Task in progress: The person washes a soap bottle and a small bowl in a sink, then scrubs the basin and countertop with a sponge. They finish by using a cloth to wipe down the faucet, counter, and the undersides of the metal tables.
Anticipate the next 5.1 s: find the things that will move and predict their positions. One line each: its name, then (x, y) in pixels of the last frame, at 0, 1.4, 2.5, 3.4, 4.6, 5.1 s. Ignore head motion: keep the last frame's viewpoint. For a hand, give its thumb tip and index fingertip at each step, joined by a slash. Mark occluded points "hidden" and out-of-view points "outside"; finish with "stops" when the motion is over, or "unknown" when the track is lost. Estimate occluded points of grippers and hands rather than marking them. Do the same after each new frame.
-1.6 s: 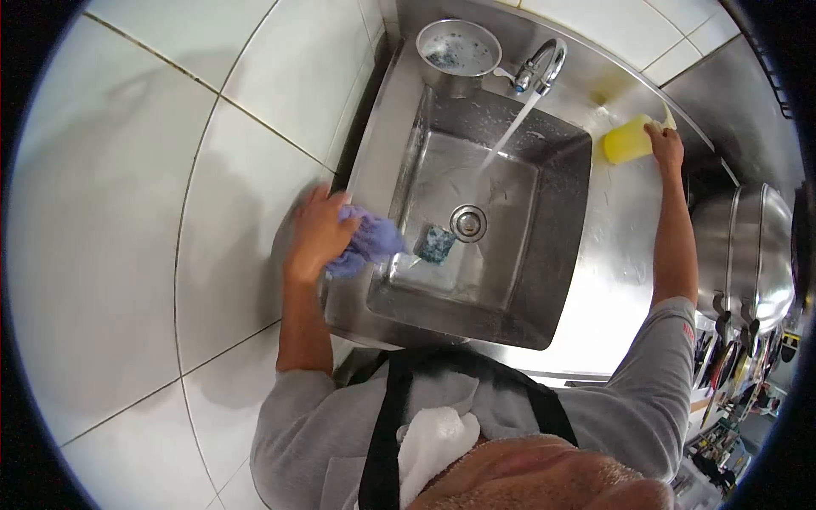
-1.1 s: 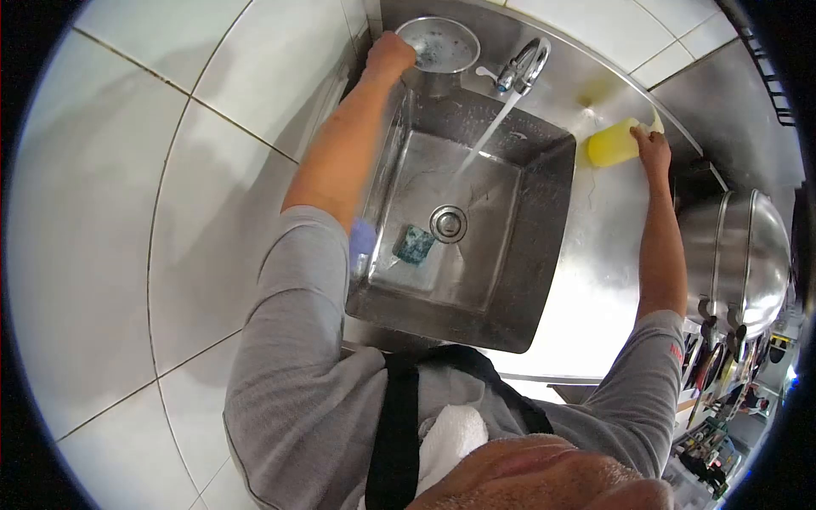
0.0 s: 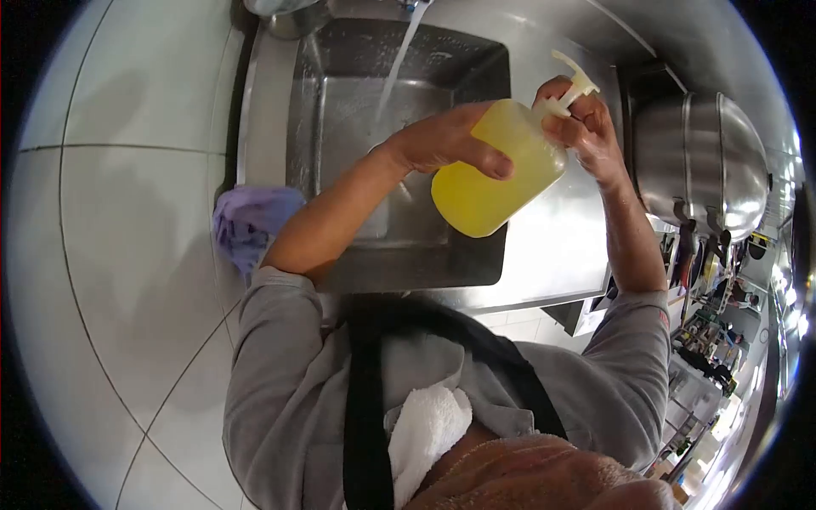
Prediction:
purple cloth: (252, 224) (252, 224) (252, 224) (453, 66) (502, 181) (458, 261)
yellow soap pump bottle: (500, 166) outside outside stops
left hand: (512, 174)/(530, 136) outside (263, 158)/(244, 131) (407, 62)/(412, 63) (408, 145)/(414, 143) (409, 234)/(411, 225)
right hand: (544, 123)/(541, 105) (374, 12)/(360, 5) (384, 84)/(380, 84) (398, 99)/(398, 77) (418, 180)/(427, 144) (410, 226)/(415, 216)

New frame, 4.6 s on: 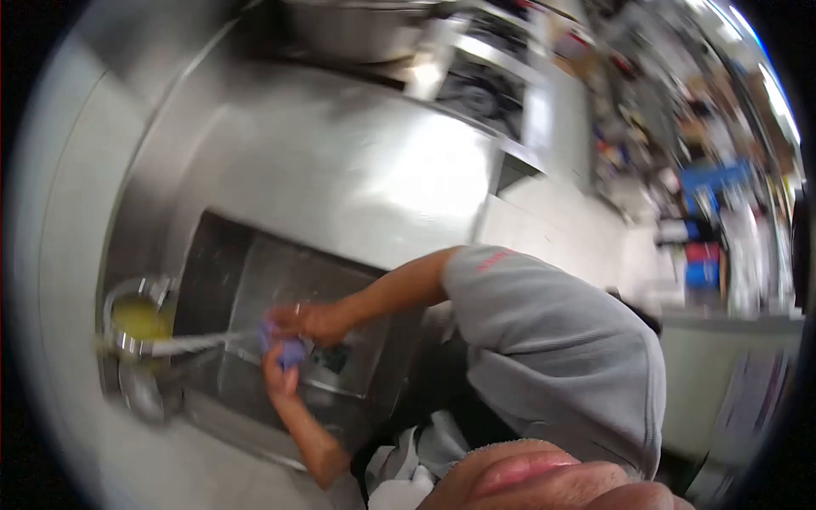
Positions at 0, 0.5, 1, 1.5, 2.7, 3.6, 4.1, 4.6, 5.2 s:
purple cloth: (286, 344) (353, 364) (362, 317) (381, 330) (371, 335) (385, 329) (400, 323) (306, 336) (433, 409)
blue and green sponge: (331, 358) (331, 358) (331, 358) (331, 358) (331, 358) (160, 395) (148, 396) stops
left hand: (277, 344)/(279, 330) (362, 350)/(357, 342) (298, 345)/(282, 339) (112, 335)/(121, 340) (188, 347)/(191, 351) (165, 406)/(154, 399) (204, 315)/(209, 318) (268, 342)/(255, 321) (326, 348)/(317, 335)
right hand: (309, 341)/(275, 333) (356, 345)/(349, 336) (382, 310)/(377, 295) (403, 320)/(392, 303) (402, 311)/(394, 297) (392, 337)/(398, 305) (390, 332)/(403, 299) (298, 328)/(302, 301) (336, 332)/(318, 341)

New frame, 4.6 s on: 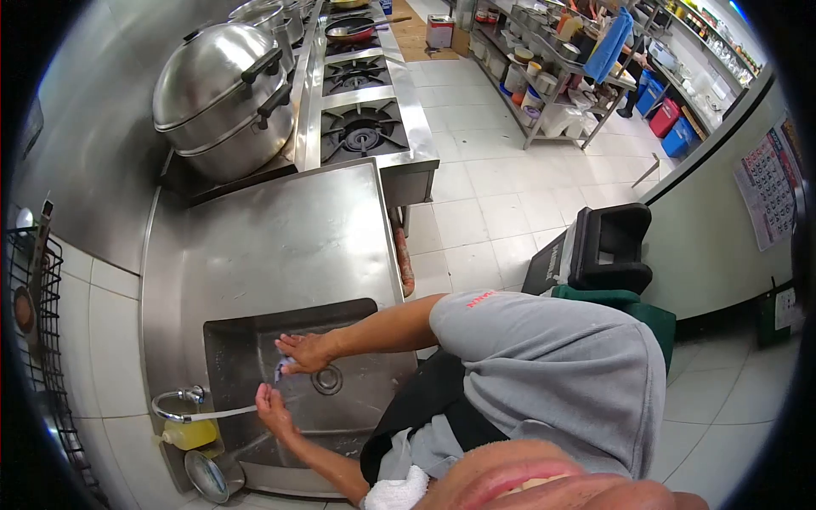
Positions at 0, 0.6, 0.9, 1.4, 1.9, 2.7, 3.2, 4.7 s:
purple cloth: (282, 367) (335, 368) (315, 369) (314, 279) (202, 328) (237, 286) (263, 289) (261, 282)
left hand: (276, 393)/(263, 383) (321, 382)/(312, 376) (337, 369)/(324, 364) (328, 263)/(322, 262) (192, 328)/(188, 329) (223, 290)/(217, 274) (241, 395)/(233, 370) (315, 381)/(306, 383)
right hand: (285, 370)/(287, 353) (267, 340)/(276, 359) (319, 421)/(306, 415) (391, 196)/(390, 206) (355, 179)/(355, 178) (243, 293)/(236, 285) (262, 265)/(252, 279) (249, 271)/(246, 260)

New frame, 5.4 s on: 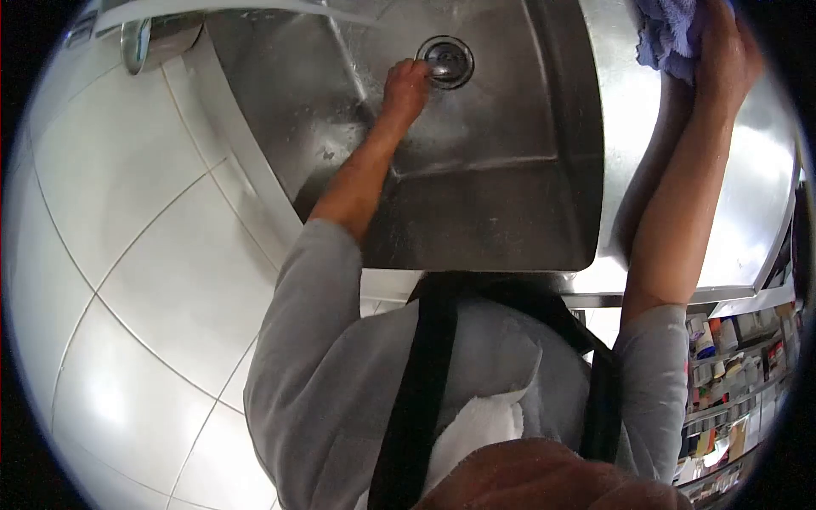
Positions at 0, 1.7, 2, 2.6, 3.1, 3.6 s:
purple cloth: (669, 36) outside hidden hidden (782, 196) (641, 131)

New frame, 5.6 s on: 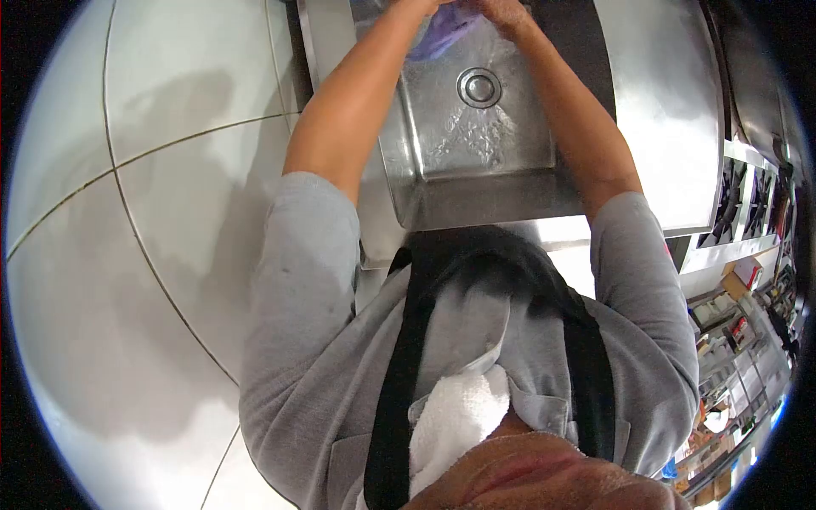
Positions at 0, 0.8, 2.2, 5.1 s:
purple cloth: hidden outside (641, 58) hidden
blue and green sponge: outside outside outside (597, 168)

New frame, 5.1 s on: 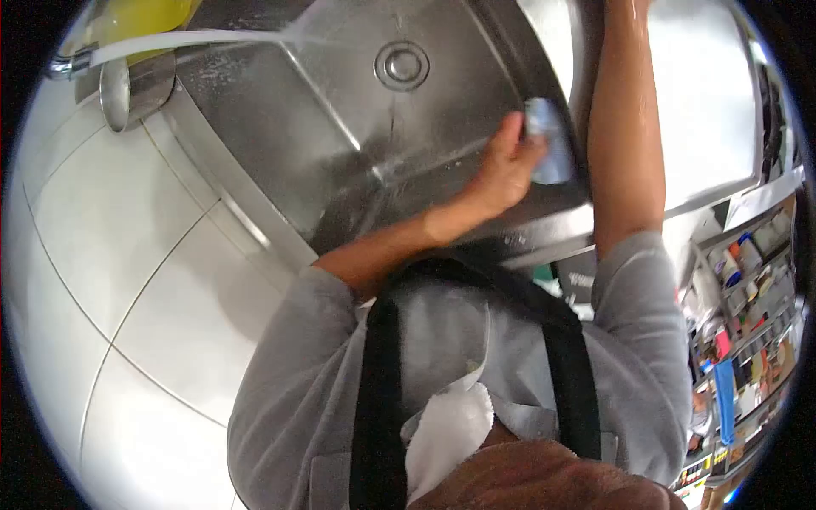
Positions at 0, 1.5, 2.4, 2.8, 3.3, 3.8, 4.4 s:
purple cloth: hidden outside hidden outside (261, 55) (325, 22) (376, 79)
blue and green sponge: (547, 142) outside (382, 65) (386, 128) (115, 86) (109, 81) (109, 81)
left hand: (549, 123)/(547, 113) outside (446, 20)/outside (382, 122)/(369, 106) (90, 138)/(76, 143) (220, 12)/outside (205, 20)/(219, 9)

